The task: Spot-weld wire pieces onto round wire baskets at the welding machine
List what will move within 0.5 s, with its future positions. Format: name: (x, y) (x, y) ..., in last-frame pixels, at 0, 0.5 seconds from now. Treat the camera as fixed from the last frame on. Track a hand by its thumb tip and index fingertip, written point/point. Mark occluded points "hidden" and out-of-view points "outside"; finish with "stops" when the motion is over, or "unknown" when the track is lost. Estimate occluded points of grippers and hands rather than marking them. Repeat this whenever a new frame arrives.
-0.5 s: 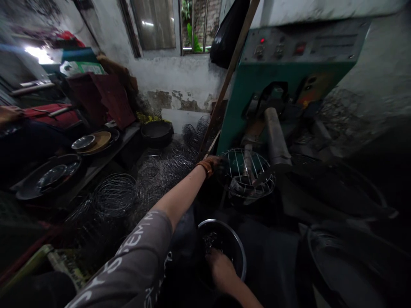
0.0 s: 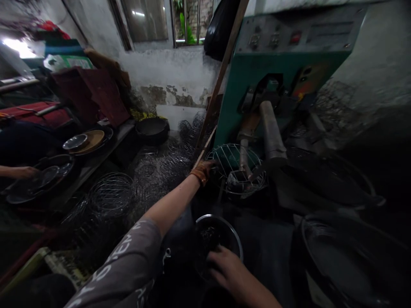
right hand: (210, 269)/(203, 267) (218, 238)/(217, 240)

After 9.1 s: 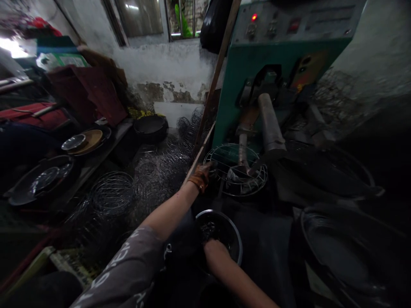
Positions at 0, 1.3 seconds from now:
right hand: (210, 253)/(206, 255) (237, 196)/(236, 199)

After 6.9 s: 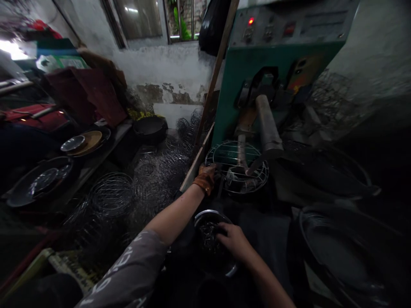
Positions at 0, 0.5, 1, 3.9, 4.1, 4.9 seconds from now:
round wire basket: (237, 168) (238, 170) (238, 169) (220, 173) (227, 176) (241, 181)
left hand: (220, 165)/(214, 162) (225, 169)/(216, 166) (224, 170)/(215, 168) (221, 190)/(230, 201) (216, 208)/(220, 206) (225, 186)/(219, 167)
right hand: (219, 234)/(211, 231) (237, 205)/(240, 205) (238, 190)/(237, 192) (237, 179)/(242, 184) (245, 181)/(249, 184) (252, 178)/(258, 183)

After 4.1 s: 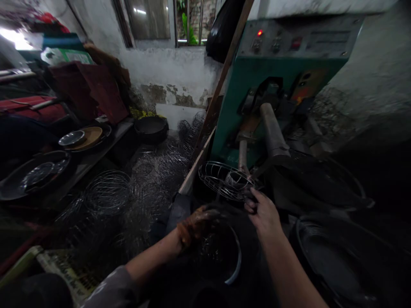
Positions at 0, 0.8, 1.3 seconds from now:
round wire basket: (229, 181) (243, 186) (243, 186)
left hand: (218, 212)/(221, 210) (226, 190)/(221, 170) (226, 188)/(222, 170)

